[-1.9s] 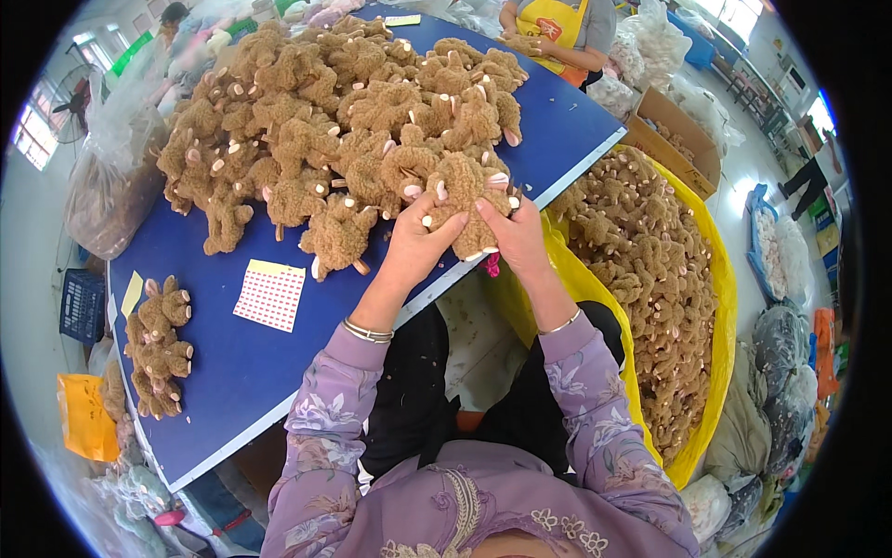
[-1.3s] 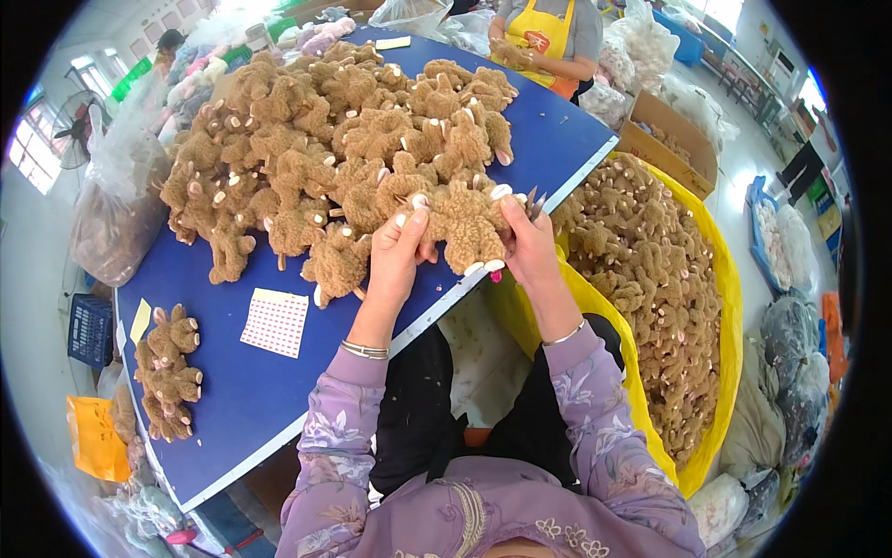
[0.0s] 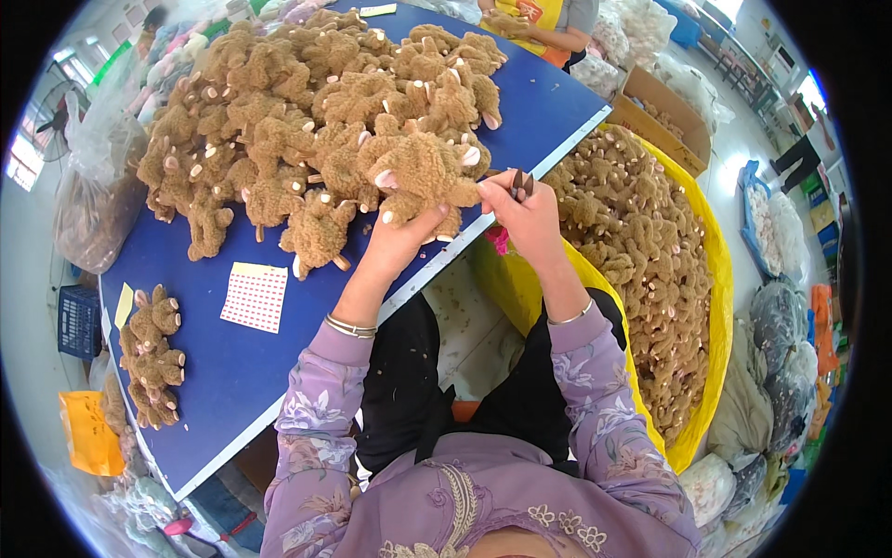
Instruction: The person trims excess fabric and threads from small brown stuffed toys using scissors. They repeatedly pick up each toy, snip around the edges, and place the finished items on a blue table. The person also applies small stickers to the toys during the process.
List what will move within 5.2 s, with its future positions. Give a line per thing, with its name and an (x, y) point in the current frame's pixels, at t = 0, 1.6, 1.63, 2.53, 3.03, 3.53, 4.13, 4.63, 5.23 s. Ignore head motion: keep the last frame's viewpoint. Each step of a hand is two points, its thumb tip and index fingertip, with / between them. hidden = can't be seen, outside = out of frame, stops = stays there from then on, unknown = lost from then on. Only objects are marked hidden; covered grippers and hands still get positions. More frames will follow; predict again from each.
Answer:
brown plush toy: (422, 174) (424, 191) (419, 186) (400, 177) (629, 67) hidden hidden hidden hidden
brown plush toy: (468, 151) (468, 151) (468, 151) (468, 151) (468, 151) (470, 160) (484, 231) (417, 172) (456, 195)
thread snips with pink cord: (521, 187) (486, 201) (485, 195) (474, 221) (629, 158) (523, 154) (511, 173) (504, 181) (515, 168)
left hand: (443, 210)/(438, 189) (403, 182)/(407, 167) (396, 180)/(402, 166) (378, 176)/(382, 168) (383, 168)/(411, 177) (427, 190)/(411, 161) (476, 245)/(480, 233) (426, 182)/(429, 182) (448, 204)/(452, 204)
right hand: (483, 189)/(484, 194) (456, 207)/(453, 205) (456, 206)/(456, 205) (450, 223)/(459, 214) (625, 139)/(593, 109) (495, 166)/(490, 161) (484, 184)/(478, 187) (475, 179)/(475, 182) (494, 165)/(484, 159)

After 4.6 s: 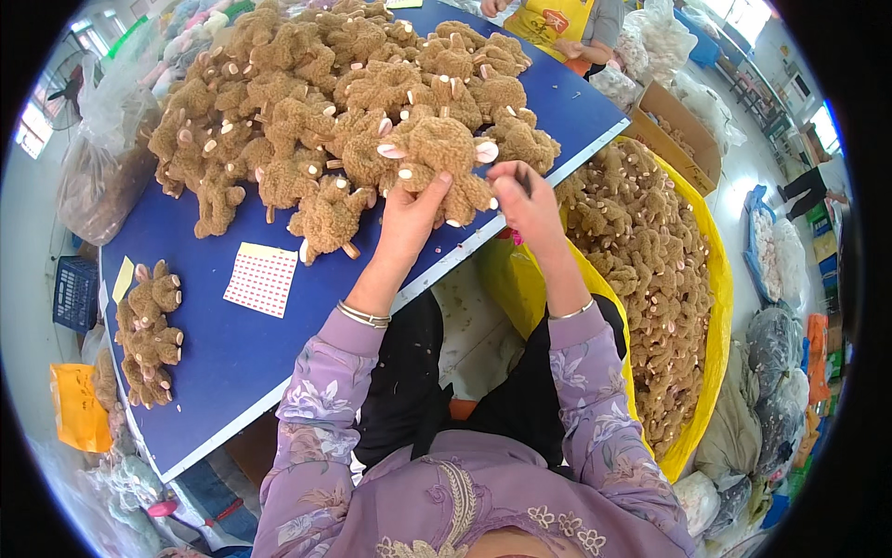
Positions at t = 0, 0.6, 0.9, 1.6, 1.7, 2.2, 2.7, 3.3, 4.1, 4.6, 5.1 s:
brown plush toy: (440, 165) (478, 191) (514, 198) (493, 199) (498, 194) (499, 217) (462, 159) (467, 171) (461, 193) (441, 183) (442, 190)
thread snips with pink cord: (523, 183) (534, 170) (550, 174) (525, 169) (531, 166) (520, 176) (507, 187) (501, 191) (500, 198) (531, 188) (525, 194)
left hand: (445, 177)/(448, 177) (466, 201)/(469, 201) (486, 243)/(475, 261) (490, 248)/(482, 231) (481, 229)/(470, 210) (470, 227)/(473, 224) (453, 193)/(451, 181) (461, 204)/(460, 188) (451, 209)/(450, 184) (426, 183)/(425, 164) (415, 174)/(420, 160)
right hand: (495, 177)/(494, 181) (515, 165)/(504, 159) (520, 164)/(513, 157) (495, 169)/(489, 168) (496, 164)/(491, 162) (489, 179)/(480, 178) (471, 189)/(469, 176) (470, 188)/(464, 178) (466, 198)/(461, 191) (494, 198)/(496, 170) (491, 194)/(490, 192)

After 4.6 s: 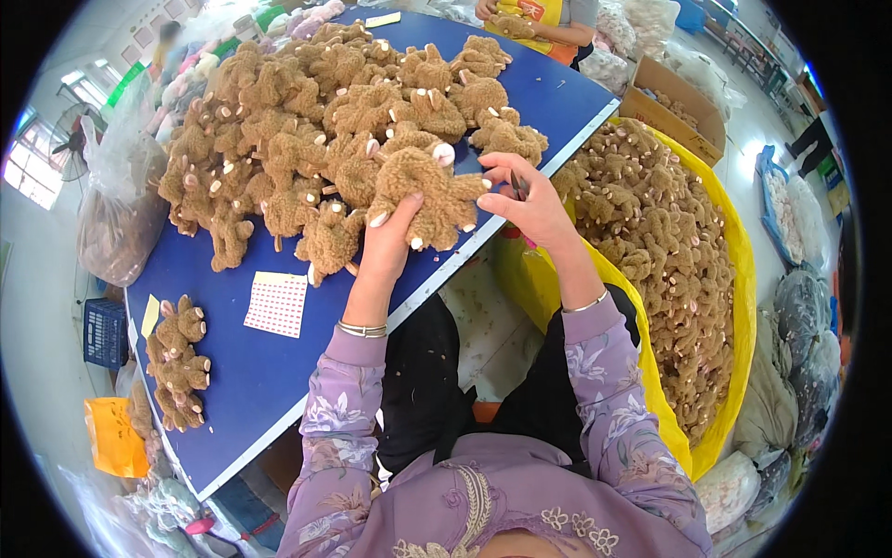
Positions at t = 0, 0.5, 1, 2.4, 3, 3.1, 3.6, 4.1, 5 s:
brown plush toy: (425, 195) (425, 202) (407, 178) (411, 188) (416, 184) (417, 185) (423, 188) (458, 184) (711, 100)
thread snips with pink cord: (517, 186) (512, 192) (467, 223) (476, 215) (499, 203) (493, 204) (503, 221) (517, 181) (671, 172)
left hand: (415, 196)/(414, 177) (404, 189)/(409, 174) (385, 181)/(396, 176) (422, 195)/(418, 187) (425, 198)/(423, 178) (425, 199)/(425, 179) (426, 198)/(427, 179) (416, 181)/(443, 181) (395, 177)/(418, 176)
right hand: (481, 201)/(482, 173) (478, 198)/(478, 196) (438, 221)/(450, 208) (470, 215)/(480, 204) (471, 207)/(479, 194) (468, 206)/(477, 192) (477, 226)/(488, 220) (484, 197)/(483, 182) (679, 127)/(642, 104)

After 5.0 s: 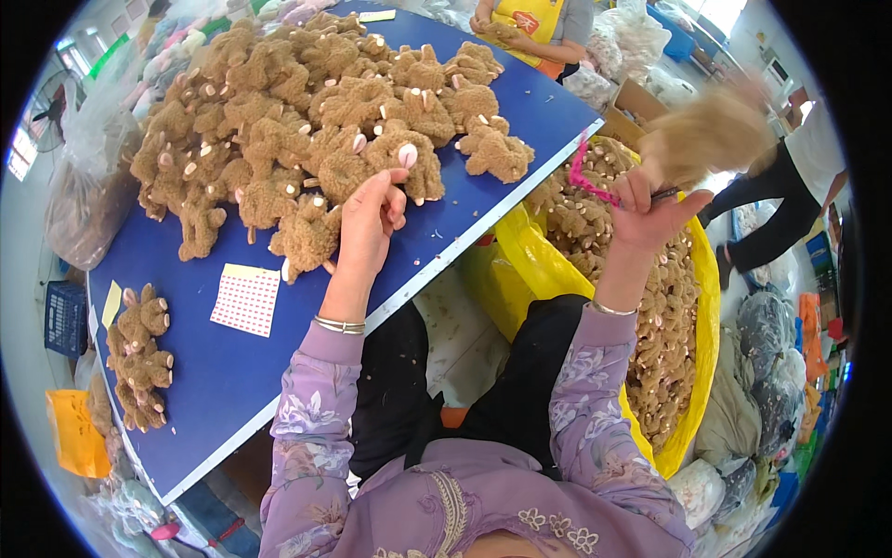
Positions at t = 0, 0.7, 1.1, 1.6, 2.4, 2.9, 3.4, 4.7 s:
brown plush toy: (495, 151) (460, 192) (437, 185) (436, 185) (434, 187) (427, 183) (425, 184) (434, 196)
thread snips with pink cord: (658, 197) (507, 205) (509, 203) (486, 198) (521, 186) (491, 187) (492, 200) (482, 191)
left hand: (384, 174)/(407, 176) (426, 191)/(427, 174) (437, 202)/(425, 184) (435, 206)/(427, 185) (426, 202)/(420, 180) (423, 197)/(413, 177) (424, 193)/(416, 172) (420, 189)/(407, 172)
right hand: (672, 157)/(639, 131) (494, 209)/(484, 180) (489, 198)/(486, 184) (456, 208)/(465, 213) (488, 188)/(481, 197) (495, 180)/(484, 202) (473, 209)/(471, 212) (461, 201)/(465, 214)

